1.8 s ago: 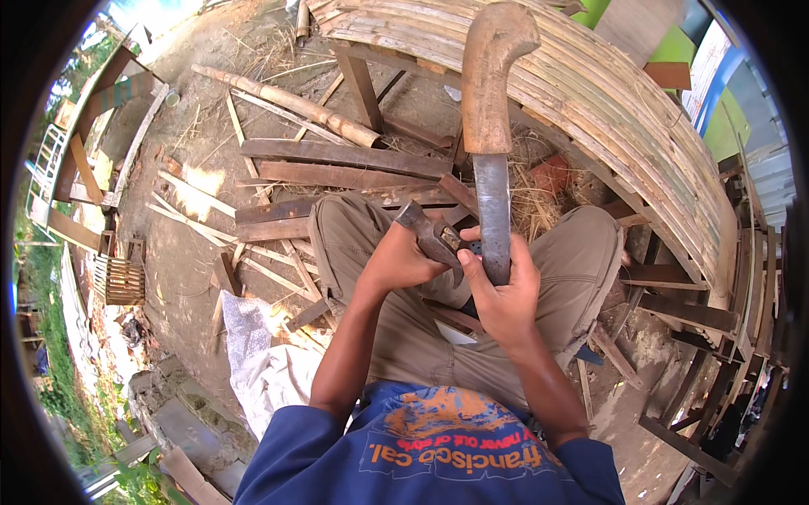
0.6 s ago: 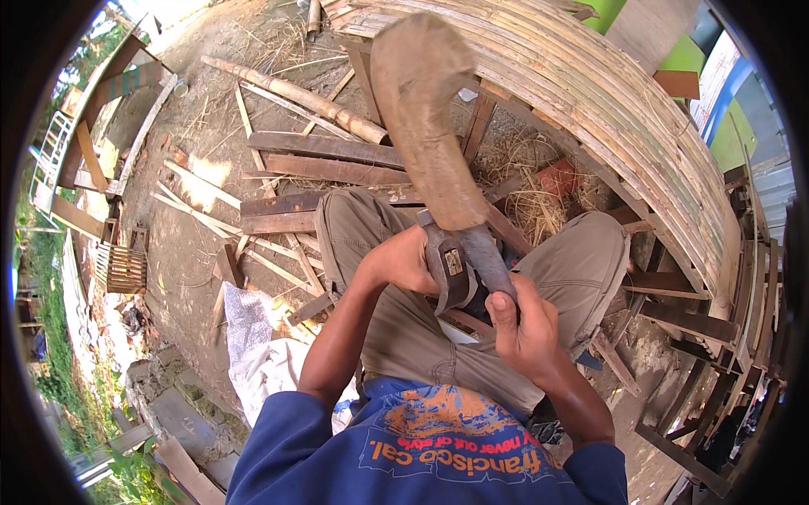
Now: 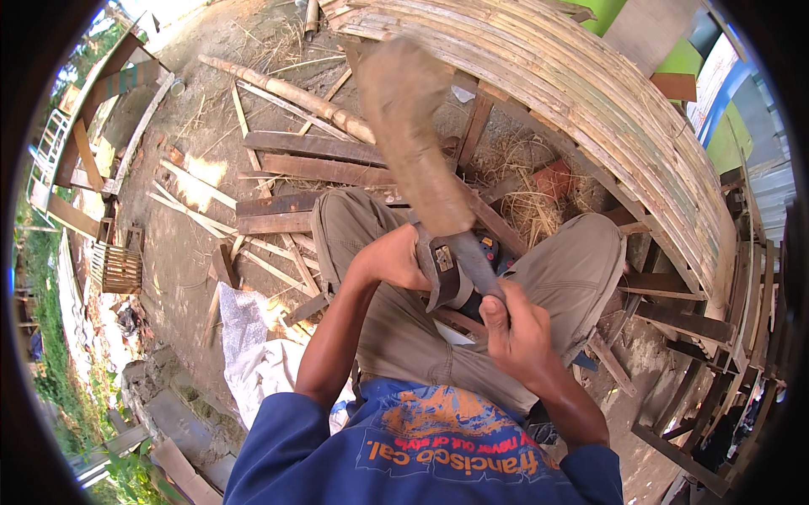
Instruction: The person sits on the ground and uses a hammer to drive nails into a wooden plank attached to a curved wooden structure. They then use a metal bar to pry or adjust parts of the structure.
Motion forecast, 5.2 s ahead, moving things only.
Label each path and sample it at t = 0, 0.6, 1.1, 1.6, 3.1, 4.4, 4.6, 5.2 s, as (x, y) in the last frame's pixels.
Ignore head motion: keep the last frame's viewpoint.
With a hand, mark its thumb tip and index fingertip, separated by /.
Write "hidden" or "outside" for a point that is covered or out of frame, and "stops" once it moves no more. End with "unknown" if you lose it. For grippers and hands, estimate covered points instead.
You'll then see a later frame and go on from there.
machete with wooden handle: (447, 221) (430, 219) (431, 225) (478, 218) (513, 237) (505, 225) (523, 197) (589, 90)
claw hammer with wooden handle: (437, 261) (431, 263) (431, 266) (437, 255) (413, 228) (411, 232) (421, 240) (400, 259)
left hand: (436, 284)/(455, 248) (431, 287)/(448, 252) (433, 287)/(453, 248) (437, 278)/(451, 244) (424, 253)/(426, 213) (419, 260)/(424, 225) (428, 270)/(434, 234) (421, 273)/(410, 254)
right hand: (484, 302)/(488, 284) (483, 293)/(482, 287) (472, 298)/(474, 287) (494, 292)/(492, 284) (523, 311)/(513, 308) (536, 289)/(514, 314) (553, 257)/(531, 275) (600, 110)/(611, 112)

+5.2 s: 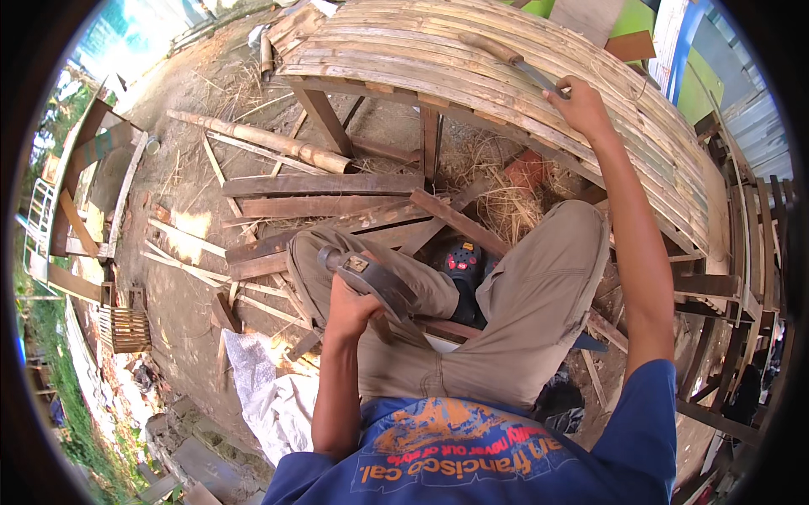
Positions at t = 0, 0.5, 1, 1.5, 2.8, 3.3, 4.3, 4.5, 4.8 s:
claw hammer with wooden handle: (369, 285) (375, 284) (340, 308) (383, 291) (480, 275) (424, 283) (379, 269) (376, 267) (387, 265)
short dark wooden plank with broken end: hidden hidden hidden (580, 244) (569, 251) (565, 285) (523, 154) (357, 240) (478, 163)
left hand: (391, 295)/(378, 279) (365, 265)/(372, 255) (340, 290)/(342, 290) (389, 294)/(392, 280) (497, 282)/(480, 267) (437, 274)/(429, 259) (395, 292)/(387, 245) (399, 292)/(398, 246) (397, 292)/(401, 255)
right hand: (548, 92)/(561, 91) (497, 205)/(503, 199) (443, 177)/(457, 175) (440, 232)/(447, 238) (569, 284)/(588, 262) (576, 318)/(574, 292) (473, 301)/(526, 217) (441, 310)/(466, 244) (444, 311)/(486, 234)

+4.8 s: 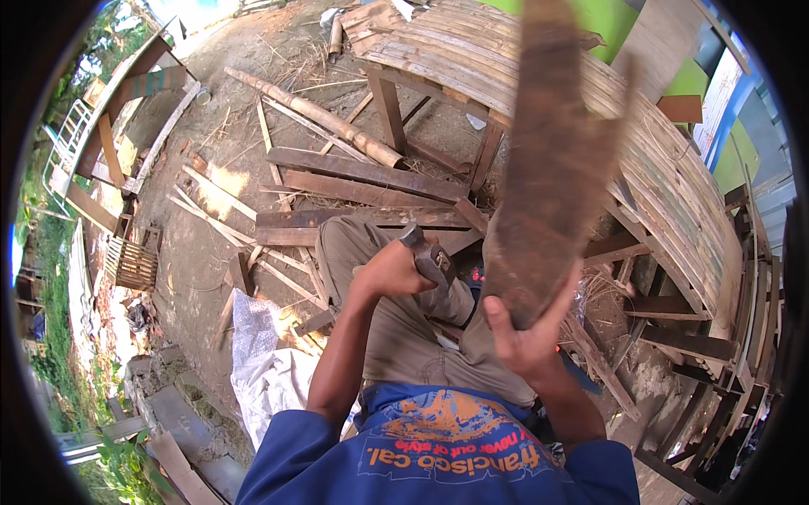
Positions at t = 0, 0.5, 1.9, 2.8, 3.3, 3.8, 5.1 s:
claw hammer with wooden handle: (427, 259) (423, 279) (451, 264) (451, 284) (449, 299) (458, 296) (448, 280)
short dark wooden plank with broken end: (554, 177) (448, 214) (567, 232) hidden hidden hidden hidden
left hand: (431, 286)/(443, 252) (434, 299)/(442, 252) (475, 272)/(466, 255) (472, 283)/(453, 257) (479, 301)/(453, 272) (480, 293)/(458, 273) (479, 285)/(460, 270)
right hand: (487, 304)/(536, 244) (469, 303)/(497, 239) (571, 287)/(592, 263) (465, 301)/(475, 280) (457, 309)/(474, 292) (484, 287)/(490, 266) (452, 299)/(467, 275)

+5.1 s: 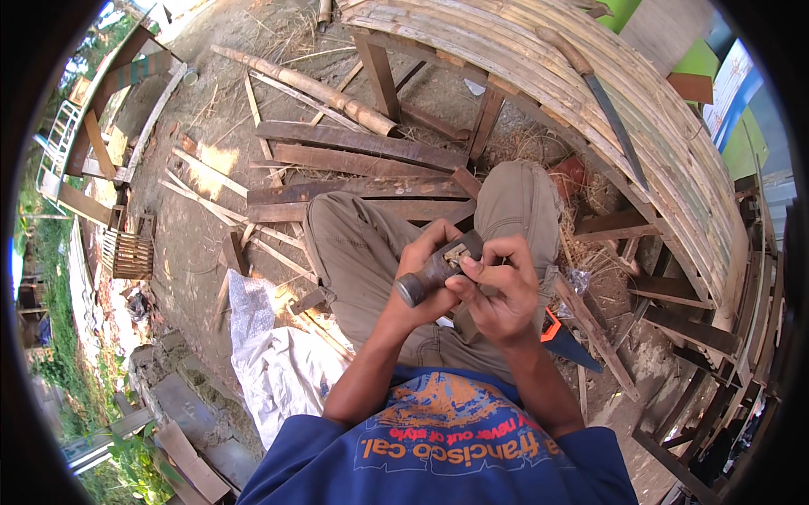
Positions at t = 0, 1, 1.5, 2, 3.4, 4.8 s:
claw hammer with wooden handle: (442, 265) (406, 237) (433, 246) (451, 245) (576, 96) (439, 188)
left hand: (478, 270)/(456, 253) (420, 202)/(419, 216) (465, 232)/(442, 219) (432, 203)/(467, 204) (442, 179)/(465, 175) (364, 171)/(411, 151)
right hand: (446, 288)/(463, 262) (416, 302)/(421, 298) (428, 294)/(431, 280) (450, 327)/(475, 274) (626, 39)/(608, 60) (494, 165)/(471, 173)

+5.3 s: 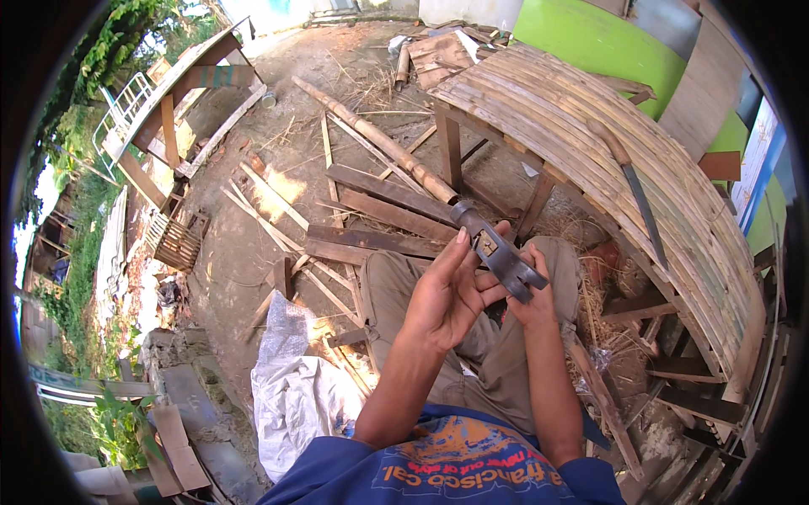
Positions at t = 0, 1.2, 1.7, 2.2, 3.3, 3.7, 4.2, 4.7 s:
claw hammer with wooden handle: (498, 255) (446, 273) (455, 301) (470, 318) (453, 300) (452, 301) (465, 299) (483, 306)
left hand: (458, 232)/(488, 221) (387, 245)/(424, 236) (461, 314)/(445, 262) (487, 340)/(478, 292) (465, 304)/(451, 275) (466, 307)/(455, 272) (482, 304)/(471, 286) (498, 315)/(466, 295)
right hand: (533, 245)/(513, 248) (539, 273)/(538, 280) (474, 327)/(493, 317) (468, 329)/(481, 326) (464, 310)/(478, 316) (457, 309)/(473, 312) (459, 320)/(469, 315) (466, 322)/(476, 326)

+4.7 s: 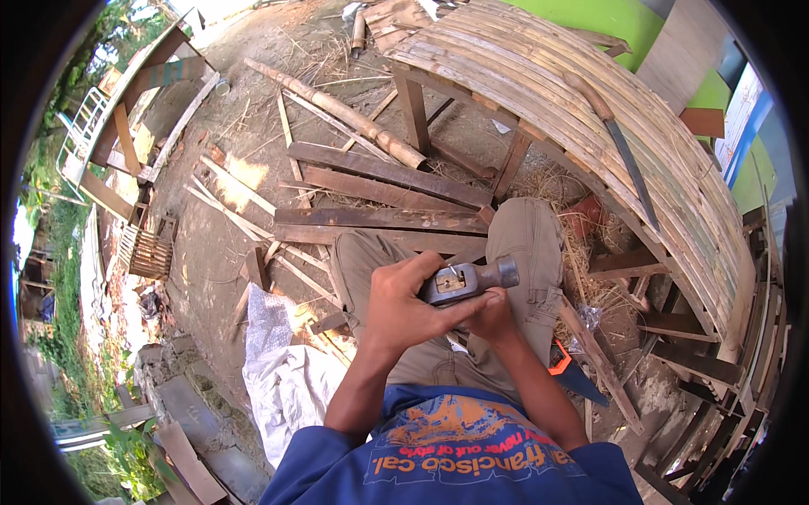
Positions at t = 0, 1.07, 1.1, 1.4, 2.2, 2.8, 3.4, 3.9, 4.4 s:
claw hammer with wooden handle: (465, 283) (504, 276) (502, 277) (485, 272) (470, 253) (464, 247) (445, 227) (448, 233) (458, 197)
left hand: (483, 295)/(444, 277) (501, 268)/(483, 271) (493, 263)/(480, 270) (467, 259)/(467, 268) (461, 255)/(443, 230) (432, 250)/(451, 261) (373, 248)/(383, 246) (379, 246)/(389, 245) (375, 224)/(382, 213)
right hand: (449, 299)/(459, 301) (466, 290)/(467, 284) (465, 292)/(466, 287) (459, 292)/(465, 291) (456, 301)/(460, 291) (458, 238)/(465, 242) (435, 218)/(446, 225) (437, 224)/(448, 229) (489, 170)/(480, 183)

